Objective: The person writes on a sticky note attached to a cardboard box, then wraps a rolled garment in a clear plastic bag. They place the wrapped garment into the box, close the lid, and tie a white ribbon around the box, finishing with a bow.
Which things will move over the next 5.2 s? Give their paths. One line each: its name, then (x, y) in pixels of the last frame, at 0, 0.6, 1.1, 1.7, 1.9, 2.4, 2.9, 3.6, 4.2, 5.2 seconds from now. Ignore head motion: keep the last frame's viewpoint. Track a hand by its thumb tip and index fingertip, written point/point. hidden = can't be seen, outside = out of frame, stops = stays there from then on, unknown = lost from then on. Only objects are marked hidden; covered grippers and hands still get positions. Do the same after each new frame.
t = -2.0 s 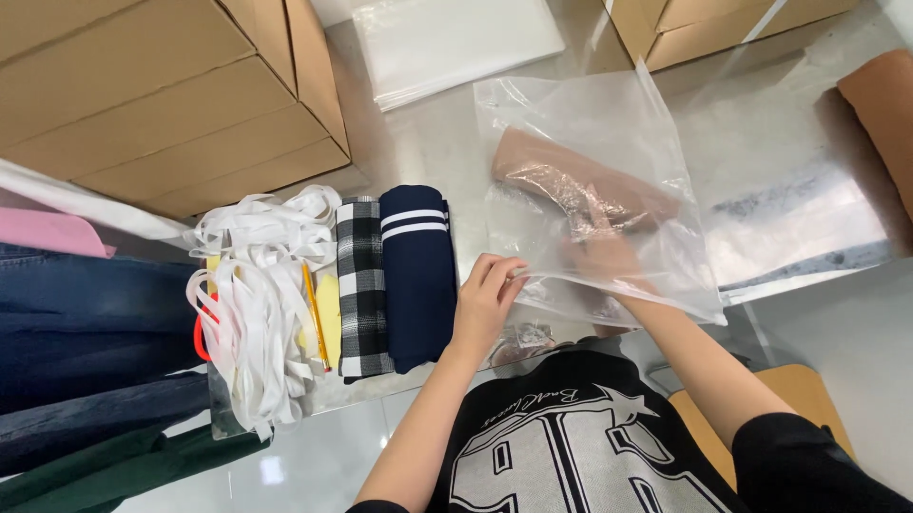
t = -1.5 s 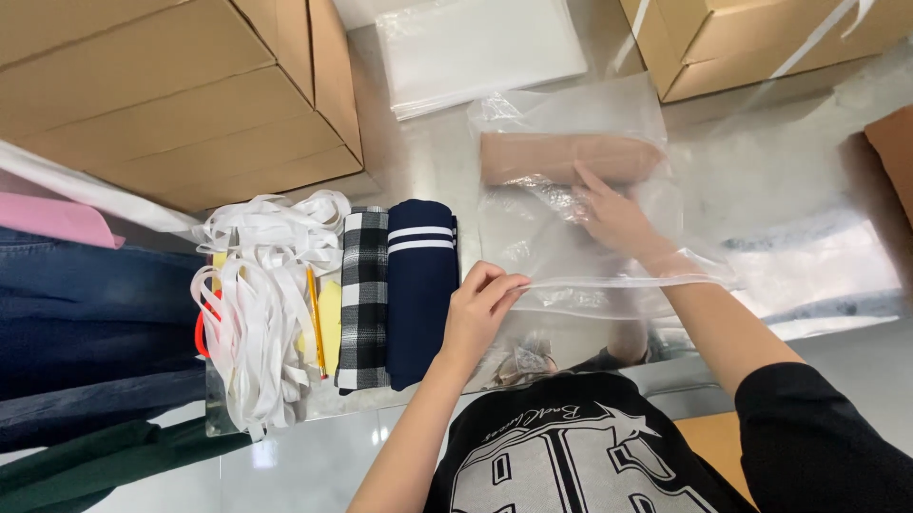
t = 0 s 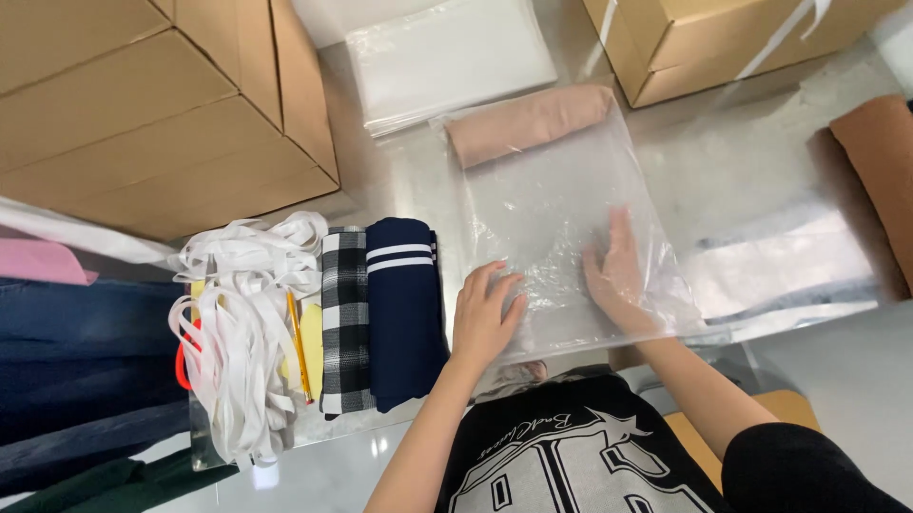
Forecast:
clear plastic zip bag: (564, 221) (564, 233) (562, 232) (559, 229) (561, 222) (555, 228) (548, 227) (559, 223) (558, 203) (564, 201)
left hand: (522, 299)/(520, 278) (529, 319)/(512, 278) (509, 258)/(487, 219) (515, 215)/(496, 187) (517, 208)/(501, 182) (503, 223)/(481, 194) (523, 257)/(506, 221) (613, 275)/(614, 257) (655, 274)/(645, 237) (678, 231)/(650, 250)
right hand: (589, 248)/(615, 207) (580, 400)/(566, 368) (576, 147)/(585, 105) (537, 202)/(533, 173) (517, 209)/(512, 182) (599, 188)/(611, 159) (616, 259)/(619, 227) (693, 287)/(697, 282) (682, 259)/(661, 241) (685, 228)/(672, 234)

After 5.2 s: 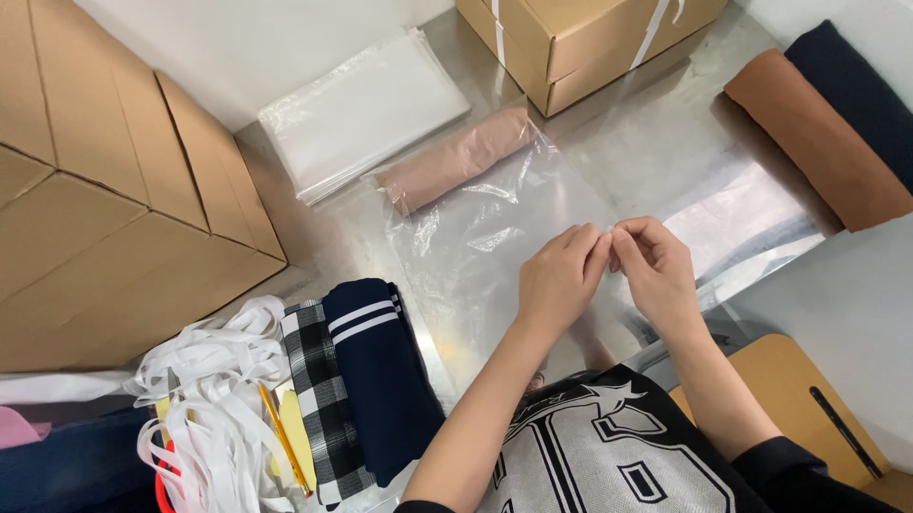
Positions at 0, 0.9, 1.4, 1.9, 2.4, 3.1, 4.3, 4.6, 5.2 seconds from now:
rolled tan garment: (456, 160) (456, 160) (456, 160) (456, 160) (456, 160) (466, 176) (485, 206) (504, 214) (516, 255)
clear plastic zip bag: (499, 235) (515, 225) (508, 227) (509, 254) (510, 241) (476, 170) (509, 234) (511, 246) (519, 269)
left hand: (610, 240)/(592, 262) (534, 281)/(525, 301) (422, 292)/(414, 322) (420, 276)/(395, 271) (414, 266)/(424, 260) (353, 213)/(355, 204) (400, 236)/(413, 248) (414, 224)/(423, 243) (438, 256)/(437, 268)
right hand: (619, 230)/(609, 239) (682, 165)/(668, 191) (687, 151)/(697, 202) (606, 189)/(603, 192) (576, 192)/(582, 200) (595, 110)/(584, 111) (535, 149)/(546, 160) (550, 160)/(565, 166) (556, 206)/(567, 205)

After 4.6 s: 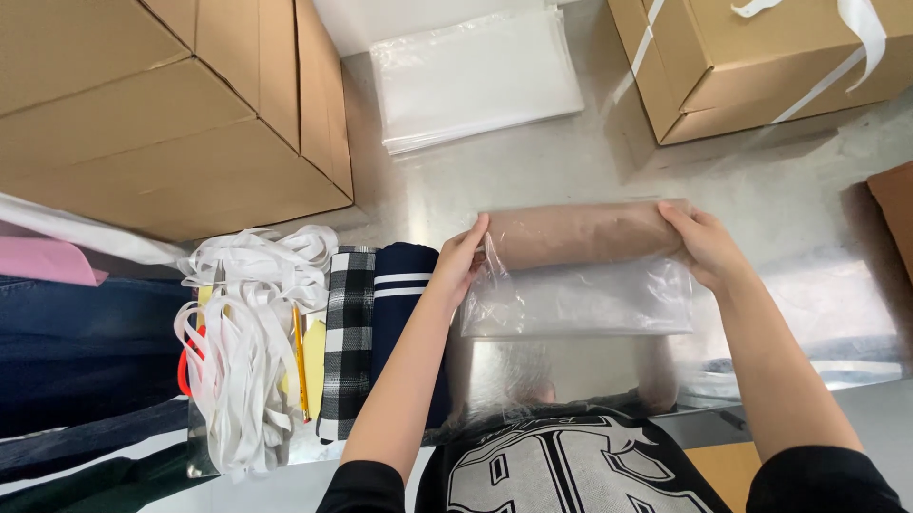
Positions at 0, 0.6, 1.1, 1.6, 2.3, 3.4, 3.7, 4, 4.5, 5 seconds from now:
rolled tan garment: (582, 235) (577, 279) (573, 268) (568, 263) (554, 289) stops
clear plastic zip bag: (579, 271) (576, 295) (572, 288) (567, 284) (542, 342) stops
brown cardboard mailer box: (86, 43) (86, 43) (86, 43) (86, 43) (86, 43) outside outside outside (512, 50) (519, 155)
left hand: (491, 215)/(489, 234) (499, 252)/(492, 261) (471, 231)/(474, 234) (456, 217)/(461, 211) (263, 207)/(262, 189) outside outside outside/(44, 72) (436, 230)/(456, 234) (458, 266)/(457, 265)
right hand: (654, 199)/(664, 208) (639, 246)/(648, 248) (670, 217)/(662, 220) (668, 219)/(668, 217) (479, 211)/(470, 200) (270, 146)/(255, 94) (302, 125)/(294, 72) outside (742, 100)/(712, 97) (677, 147)/(645, 146)

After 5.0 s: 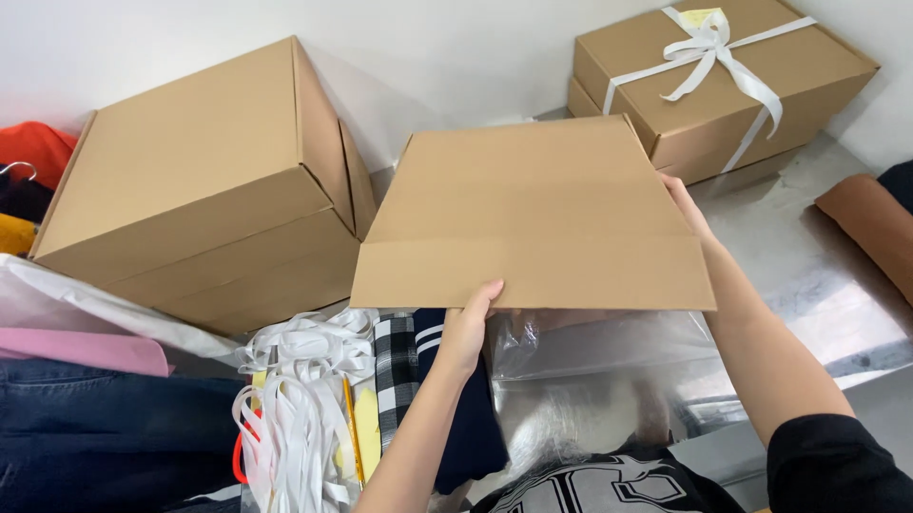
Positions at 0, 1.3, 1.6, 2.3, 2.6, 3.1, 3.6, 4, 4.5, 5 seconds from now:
rolled tan garment: (585, 318) (585, 318) (585, 318) hidden hidden hidden (653, 315) (696, 325) stops
clear plastic zip bag: (599, 345) (599, 345) (599, 345) (599, 345) (599, 345) (618, 331) (684, 344) (779, 360) (797, 367) (768, 381)
brown cardboard mailer box: (528, 214) (531, 244) (526, 256) (516, 223) (509, 215) (512, 223) (523, 235) (559, 241) (575, 249) (551, 246)
left hand: (504, 281)/(500, 287) (501, 238)/(490, 240) (484, 235)/(492, 265) (515, 325)/(500, 317) (514, 322)/(495, 319) (515, 315)/(493, 308) (532, 313)/(514, 304) (603, 330)/(609, 312) (598, 362)/(588, 343) (534, 342)/(519, 321)
right hand: (649, 174)/(626, 183) (702, 246)/(680, 196) (673, 246)/(665, 171) (597, 1)/outside (582, 94)/(592, 65) (703, 324)/(706, 340) (771, 353)/(784, 372) (832, 353)/(832, 366) (767, 292)/(777, 274) (768, 314)/(785, 320)

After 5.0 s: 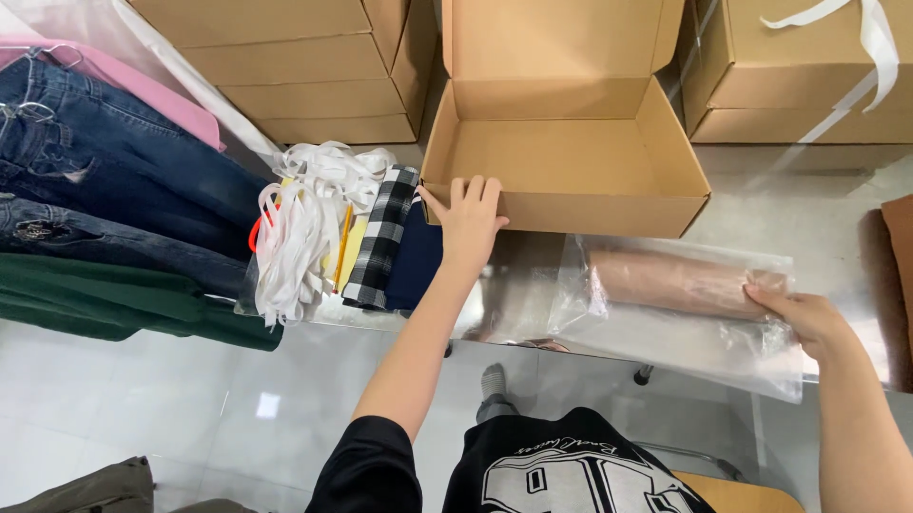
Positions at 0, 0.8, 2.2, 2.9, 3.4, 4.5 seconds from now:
rolled tan garment: (685, 284) (785, 343) (806, 277) (602, 176) (583, 182) (583, 182)
clear plastic zip bag: (676, 313) (772, 372) (804, 286) (601, 179) (581, 188) (578, 191)
brown cardboard mailer box: (556, 140) (593, 167) (590, 134) (590, 134) (590, 134) (597, 127)
left hand: (504, 223)/(492, 194) (545, 277)/(541, 258) (676, 258)/(658, 235) (523, 160)/(519, 167) (506, 172)/(507, 153) (472, 128)/(467, 117)
right hand: (746, 289)/(768, 306) (870, 372)/(878, 383) outside (685, 134)/(680, 134) (720, 53)/(719, 40) (722, 92)/(724, 89)

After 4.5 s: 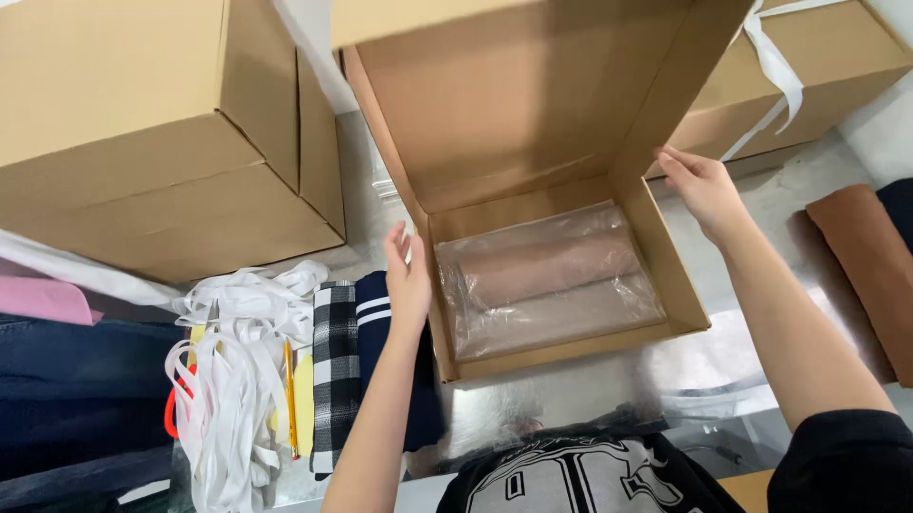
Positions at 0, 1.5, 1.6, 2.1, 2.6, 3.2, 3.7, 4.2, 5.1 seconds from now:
brown cardboard mailer box: (539, 200) (547, 267) (545, 270) (545, 269) (546, 264) (546, 265) (558, 277) stops
left hand: (414, 241)/(404, 226) (448, 254)/(413, 241) (449, 251)/(417, 242) (449, 250)/(418, 239) (448, 253)/(416, 242) (438, 259)/(417, 254) (434, 265)/(428, 265) (433, 269)/(427, 266) (439, 279)/(430, 271)
right hand: (661, 156)/(658, 149) (704, 315)/(717, 340) (700, 316)/(711, 336) (695, 312)/(731, 328) (698, 312)/(707, 332) (717, 309)/(692, 325) (729, 276)/(701, 269) (687, 279)/(669, 272) (697, 271)/(684, 281)

